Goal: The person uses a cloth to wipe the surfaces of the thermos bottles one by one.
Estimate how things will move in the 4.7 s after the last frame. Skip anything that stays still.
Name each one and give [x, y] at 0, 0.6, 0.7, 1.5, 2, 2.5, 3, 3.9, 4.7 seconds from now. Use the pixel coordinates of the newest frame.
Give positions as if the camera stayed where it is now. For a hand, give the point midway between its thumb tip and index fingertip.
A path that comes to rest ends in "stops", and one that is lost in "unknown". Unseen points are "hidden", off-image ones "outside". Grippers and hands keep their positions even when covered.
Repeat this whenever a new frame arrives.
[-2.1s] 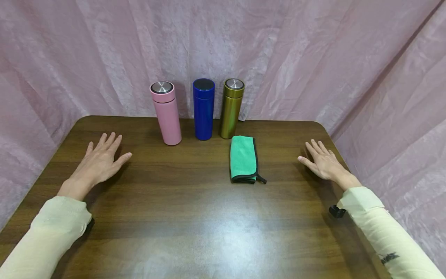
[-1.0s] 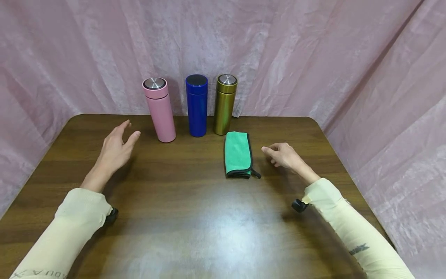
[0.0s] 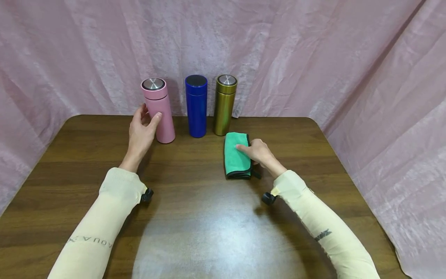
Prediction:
pink thermos bottle: [160, 111] [160, 111] [160, 111] [160, 120] [165, 129] [183, 143] [202, 159] [208, 168] [207, 168]
green cloth with black trim: [238, 155] [236, 155] [235, 155] [247, 154] [257, 155] [256, 155] [259, 156] [266, 157] [249, 152]
left hand: [151, 108] [156, 100] [156, 100] [156, 107] [160, 117] [179, 133] [199, 151] [205, 161] [205, 161]
right hand: [240, 149] [237, 148] [236, 147] [245, 141] [256, 140] [257, 140] [259, 141] [262, 138] [244, 127]

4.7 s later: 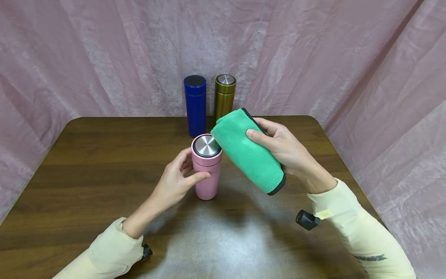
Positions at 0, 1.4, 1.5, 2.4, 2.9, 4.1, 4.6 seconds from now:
green cloth with black trim: [248, 152] [253, 165] [253, 165] [238, 157] [231, 148] [253, 154] [249, 160]
right hand: [243, 127] [238, 138] [238, 138] [217, 132] [211, 125] [234, 129] [228, 136]

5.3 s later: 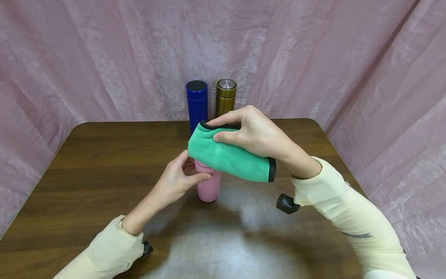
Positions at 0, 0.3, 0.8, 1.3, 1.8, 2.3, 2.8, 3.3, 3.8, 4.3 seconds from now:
green cloth with black trim: [231, 155] [225, 147] [235, 143] [247, 148] [252, 156] [243, 152] [240, 155] [238, 165] [236, 173] [235, 188]
right hand: [209, 132] [207, 125] [218, 120] [230, 126] [238, 130] [235, 129] [228, 134] [224, 146] [220, 154] [219, 168]

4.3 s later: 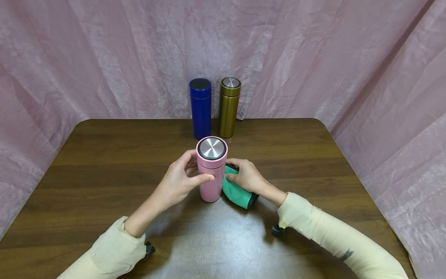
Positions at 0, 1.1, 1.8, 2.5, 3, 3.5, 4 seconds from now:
pink thermos bottle: [211, 171] [211, 170] [211, 171] [212, 170] [210, 164] [208, 160] [204, 159]
green cloth with black trim: [238, 188] [245, 161] [239, 181] [239, 191] [250, 163] [239, 154] [230, 167]
left hand: [208, 164] [208, 164] [208, 165] [208, 164] [208, 155] [204, 149] [201, 148]
right hand: [222, 168] [237, 138] [226, 160] [226, 171] [247, 147] [239, 143] [227, 157]

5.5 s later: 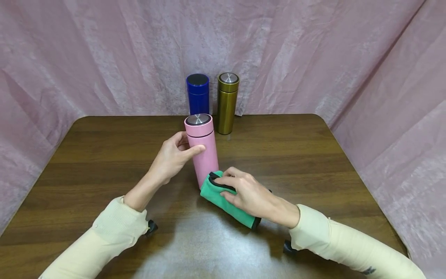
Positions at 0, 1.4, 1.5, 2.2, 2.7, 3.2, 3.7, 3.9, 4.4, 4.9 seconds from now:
pink thermos bottle: [203, 153] [202, 151] [201, 151] [199, 152] [185, 143] [175, 136] [181, 138] stops
green cloth with black trim: [229, 201] [225, 192] [225, 195] [235, 210] [242, 204] [246, 184] [235, 181] [234, 177] [237, 168] [238, 162]
left hand: [199, 141] [198, 140] [197, 139] [195, 138] [176, 129] [159, 124] [159, 126] stops
right hand: [215, 187] [214, 178] [215, 182] [219, 193] [230, 187] [245, 165] [238, 162] [237, 158] [240, 148] [239, 145]

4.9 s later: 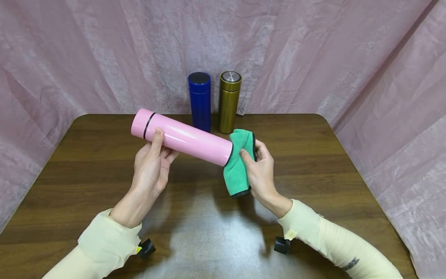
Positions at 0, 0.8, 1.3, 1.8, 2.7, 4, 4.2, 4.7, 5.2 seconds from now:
pink thermos bottle: [182, 138] [182, 134] [182, 134] [185, 137] [184, 138] [180, 135] [180, 135] [169, 138] [139, 140]
green cloth with black trim: [240, 163] [231, 183] [234, 185] [241, 170] [241, 161] [233, 183] [235, 183] [242, 179] [254, 178]
left hand: [162, 127] [161, 124] [161, 124] [163, 127] [164, 127] [165, 125] [167, 126] [161, 128] [135, 128]
right hand: [240, 146] [231, 165] [237, 166] [245, 151] [242, 145] [235, 164] [236, 163] [244, 161] [255, 161]

